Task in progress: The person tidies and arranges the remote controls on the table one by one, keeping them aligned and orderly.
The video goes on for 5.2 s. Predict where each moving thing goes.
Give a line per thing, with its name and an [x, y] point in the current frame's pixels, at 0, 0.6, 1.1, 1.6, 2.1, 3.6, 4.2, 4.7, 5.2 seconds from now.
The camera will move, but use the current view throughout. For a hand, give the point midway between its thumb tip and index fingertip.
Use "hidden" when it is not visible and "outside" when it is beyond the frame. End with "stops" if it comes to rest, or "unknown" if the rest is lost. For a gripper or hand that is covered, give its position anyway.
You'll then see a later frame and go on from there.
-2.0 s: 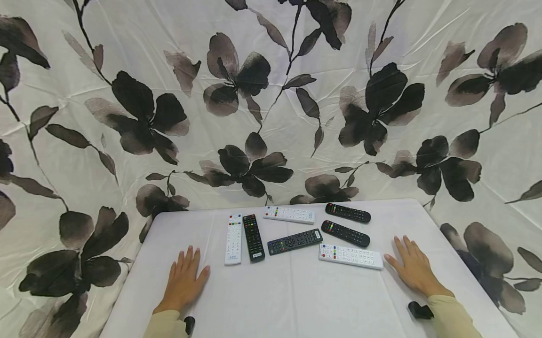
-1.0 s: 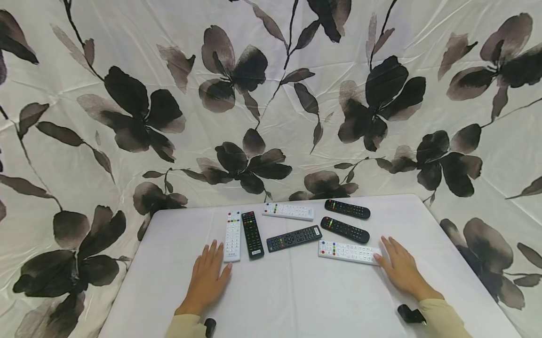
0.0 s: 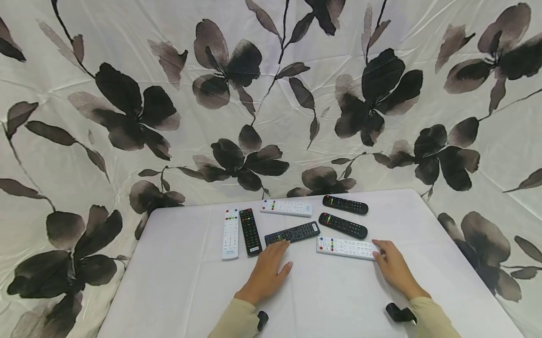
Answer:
white remote control: [348, 248] [348, 250] [346, 253] [345, 255] [338, 255] [293, 278] [279, 286] [259, 303] [239, 303]
left hand: [283, 250] [302, 255] unknown
right hand: [364, 245] [364, 246] [362, 249] [363, 251] [356, 252] [309, 281] [290, 291] [264, 317] [241, 318]

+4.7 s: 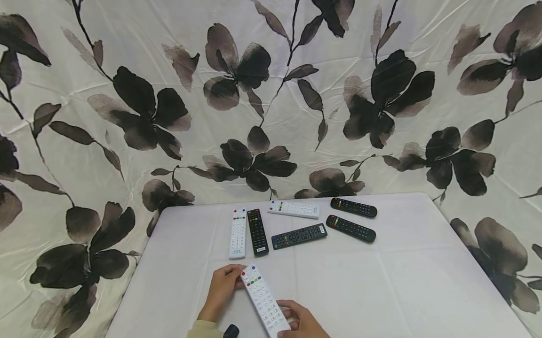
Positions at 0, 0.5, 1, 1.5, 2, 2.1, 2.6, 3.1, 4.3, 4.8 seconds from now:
white remote control: [265, 302] [245, 302] [228, 303] [220, 300] [217, 298] stops
left hand: [236, 266] [223, 262] [213, 260] [209, 259] [211, 261] [211, 261] [212, 251] [242, 250] [302, 258] [311, 254]
right hand: [269, 317] [247, 316] [228, 317] [220, 316] [211, 315] [209, 315] [232, 305] [286, 280] [369, 234] [362, 231]

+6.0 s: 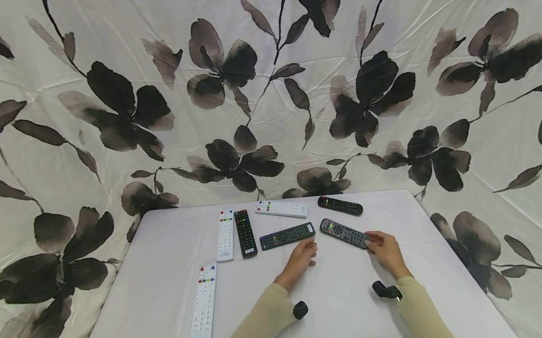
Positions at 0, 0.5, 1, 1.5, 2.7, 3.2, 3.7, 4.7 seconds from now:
black rounded remote control: [346, 235] [349, 245] [347, 251] [329, 256] [268, 293] [249, 294] [243, 292] [237, 290]
left hand: [307, 241] [314, 241] [315, 246] [294, 247] [241, 263] [228, 259] [224, 258] [224, 255]
right hand: [358, 238] [363, 246] [360, 250] [342, 258] [272, 304] [248, 304] [239, 303] [233, 304]

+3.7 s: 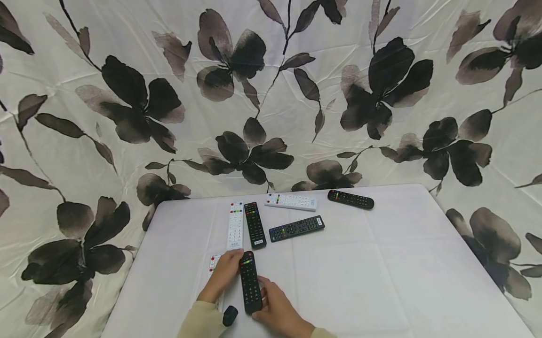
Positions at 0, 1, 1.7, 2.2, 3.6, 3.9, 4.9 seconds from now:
black rounded remote control: [250, 283] [246, 277] [235, 278] stops
black rectangular remote with white label: [296, 228] [296, 228] [296, 228] [296, 228] [307, 240] [307, 250] [295, 270]
left hand: [233, 249] [234, 246] [253, 239] [271, 236] [271, 235] [270, 238] [260, 245]
right hand: [247, 293] [241, 293] [301, 245] [316, 217] [325, 239] [325, 255] [307, 285]

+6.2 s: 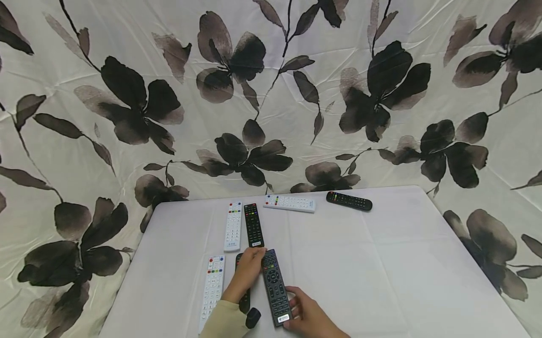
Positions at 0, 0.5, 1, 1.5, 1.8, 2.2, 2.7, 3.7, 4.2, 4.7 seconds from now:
black rectangular remote with white label: [276, 287] [272, 284] [269, 280] [270, 282] [271, 283] [270, 269] stops
left hand: [256, 247] [256, 247] [260, 247] [262, 248] [261, 249] [262, 249] [272, 246] [302, 233] [304, 230] [304, 226]
right hand: [276, 301] [270, 300] [267, 297] [266, 298] [269, 298] [289, 287] [325, 254] [363, 204] [360, 202] [358, 205]

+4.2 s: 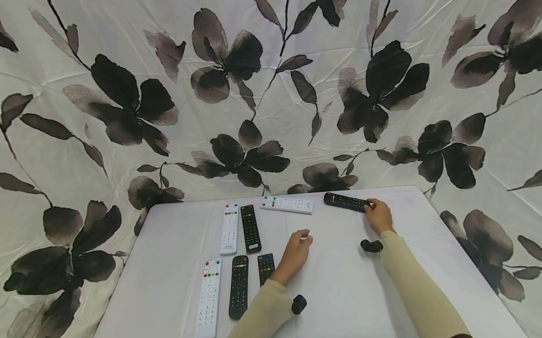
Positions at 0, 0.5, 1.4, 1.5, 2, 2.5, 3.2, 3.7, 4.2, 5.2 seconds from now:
black rounded remote control: [347, 202] [345, 208] [341, 220] [340, 222] [336, 226] [336, 229] [325, 243] [315, 263] [308, 276] [301, 287]
left hand: [302, 231] [302, 227] [307, 230] [308, 230] [313, 232] [306, 231] [291, 233] [282, 241] [281, 246] [283, 251]
right hand: [358, 202] [356, 205] [350, 214] [350, 215] [346, 221] [347, 224] [336, 247] [321, 270] [311, 288] [301, 297]

